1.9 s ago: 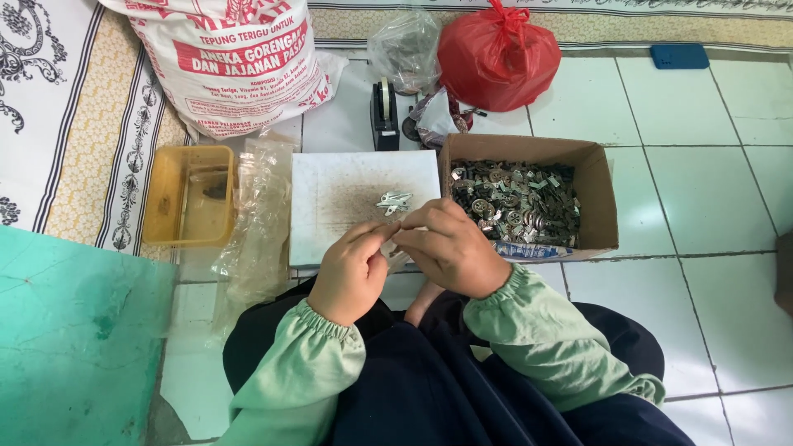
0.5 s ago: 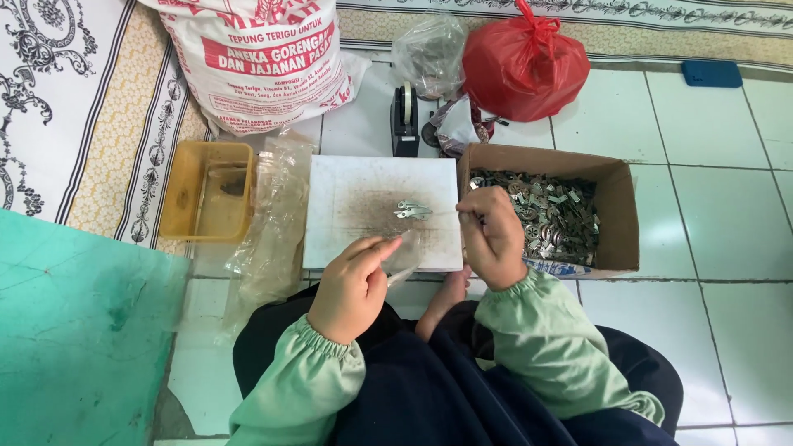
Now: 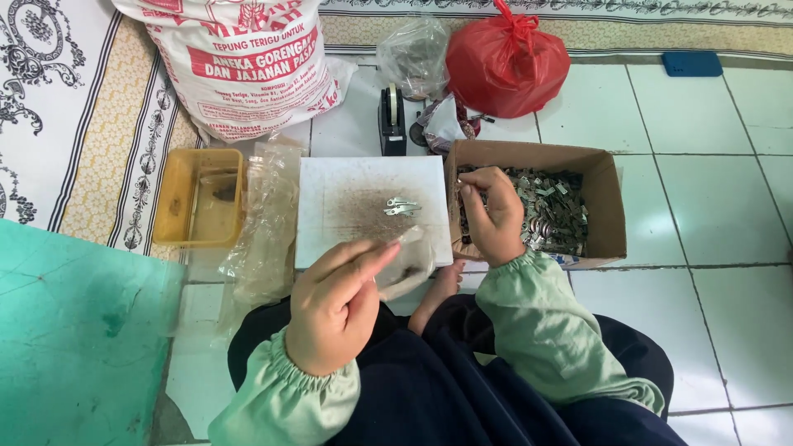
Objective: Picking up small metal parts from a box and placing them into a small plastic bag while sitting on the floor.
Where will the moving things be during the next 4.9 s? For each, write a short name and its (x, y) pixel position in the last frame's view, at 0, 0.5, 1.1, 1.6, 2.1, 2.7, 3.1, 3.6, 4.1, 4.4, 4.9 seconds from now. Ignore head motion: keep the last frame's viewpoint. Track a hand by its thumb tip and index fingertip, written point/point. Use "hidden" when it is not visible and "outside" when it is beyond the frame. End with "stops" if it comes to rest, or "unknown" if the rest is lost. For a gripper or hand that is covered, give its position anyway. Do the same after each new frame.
small clear plastic bag: (409, 263) (386, 257) (367, 259) (364, 263) (369, 267) (369, 266) (373, 266) (369, 260) (370, 264) (364, 257) (352, 257)
left hand: (368, 279)/(395, 245) (351, 266)/(384, 237) (336, 269)/(362, 240) (336, 274)/(362, 244) (340, 276)/(367, 245) (339, 275)/(366, 246) (342, 276)/(369, 247) (340, 272)/(364, 240) (341, 258)/(371, 233) (330, 253)/(359, 225) (317, 262)/(345, 232)
right hand: (466, 191)/(462, 181) (409, 212)/(410, 200) (412, 212)/(412, 211) (411, 216)/(414, 214) (411, 220)/(414, 213) (409, 223)/(413, 217) (411, 226)/(414, 224) (424, 201)/(419, 198) (385, 242)/(381, 237) (426, 206)/(423, 200) (414, 224)/(419, 223)

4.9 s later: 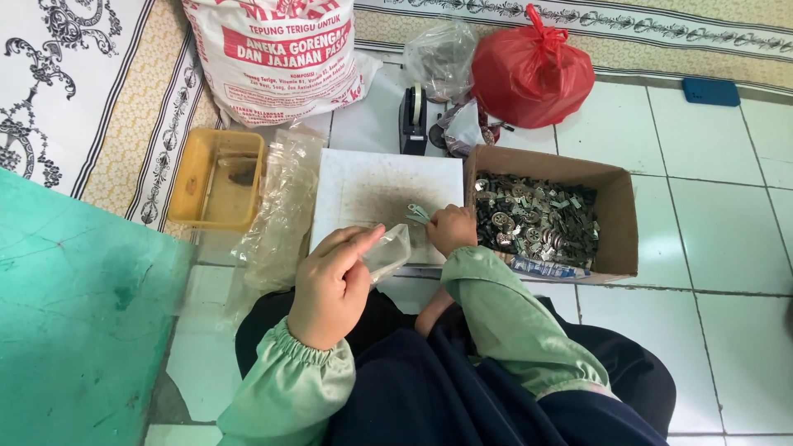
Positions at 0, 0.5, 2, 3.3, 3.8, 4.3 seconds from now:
small clear plastic bag: (388, 251) (391, 242) (390, 227) (405, 243) (418, 255) (445, 255)
left hand: (352, 254)/(384, 227) (359, 245)/(385, 217) (364, 236)/(389, 218) (371, 235)/(406, 210) (387, 249)/(426, 229) (432, 267)/(431, 246)
right hand: (429, 225)/(433, 224) (456, 206)/(453, 208) (420, 207)/(422, 204) (429, 243)/(424, 240) (445, 254)/(444, 257) (465, 269)/(476, 266)

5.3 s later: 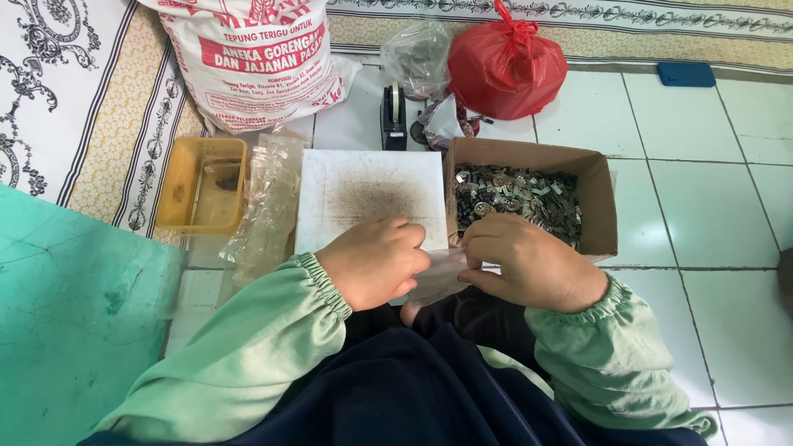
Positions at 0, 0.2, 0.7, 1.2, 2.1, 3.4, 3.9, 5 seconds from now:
small clear plastic bag: (437, 275) (446, 266) (460, 245) (421, 215) (405, 211) (405, 222) stops
left hand: (410, 279)/(400, 272) (419, 268)/(411, 263) (437, 251)/(447, 251) (407, 178)/(407, 173) (398, 273)/(393, 268) (405, 216)/(403, 180) (404, 221)/(404, 184) (408, 243)/(414, 197)
right hand: (465, 271)/(481, 271) (475, 263)/(487, 267) (490, 242)/(483, 232) (459, 176)/(455, 169) (418, 270)/(422, 259) (408, 210)/(407, 176) (407, 208)/(406, 174) (425, 284)/(407, 230)

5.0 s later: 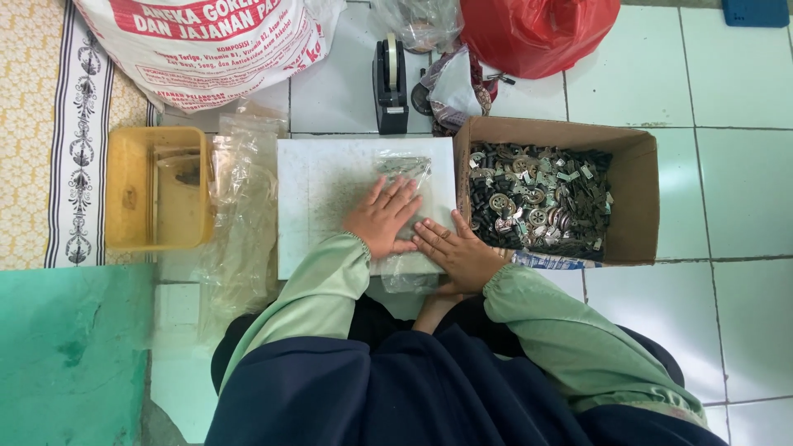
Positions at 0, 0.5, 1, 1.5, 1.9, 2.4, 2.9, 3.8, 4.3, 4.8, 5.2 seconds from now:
left hand: (416, 250)/(423, 195) (392, 308)/(407, 257) (394, 292)/(408, 271) (395, 259)/(392, 256) (395, 252)/(391, 233) (396, 256)/(391, 237) (413, 284)/(420, 268) (408, 281)/(416, 265) (397, 275)/(398, 258) (395, 273)/(394, 268) (396, 280)/(394, 278)
right hand: (436, 295)/(415, 237) (436, 274)/(418, 239) (445, 288)/(431, 273) (433, 254)/(445, 256) (429, 247)/(440, 249) (432, 247)/(442, 231) (429, 245)/(435, 233) (417, 263)/(410, 241) (420, 285)/(417, 247) (427, 270)/(420, 256) (427, 274)/(427, 268)

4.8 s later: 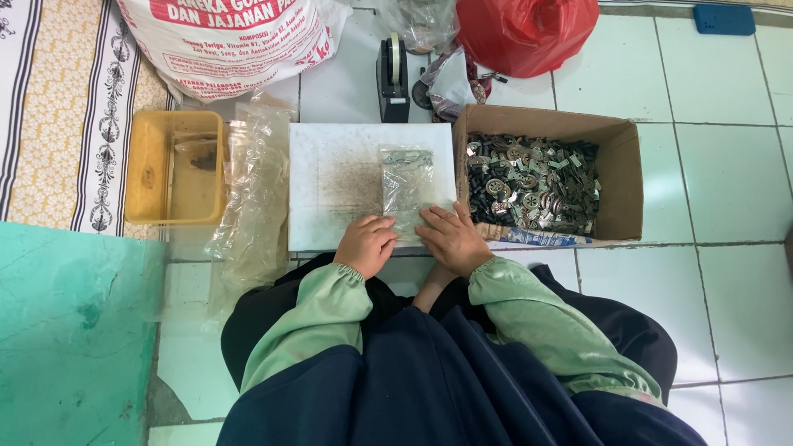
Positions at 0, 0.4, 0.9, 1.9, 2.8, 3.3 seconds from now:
small clear plastic bag: (408, 195) (408, 200) (411, 203) (411, 205) (409, 212) (407, 217)

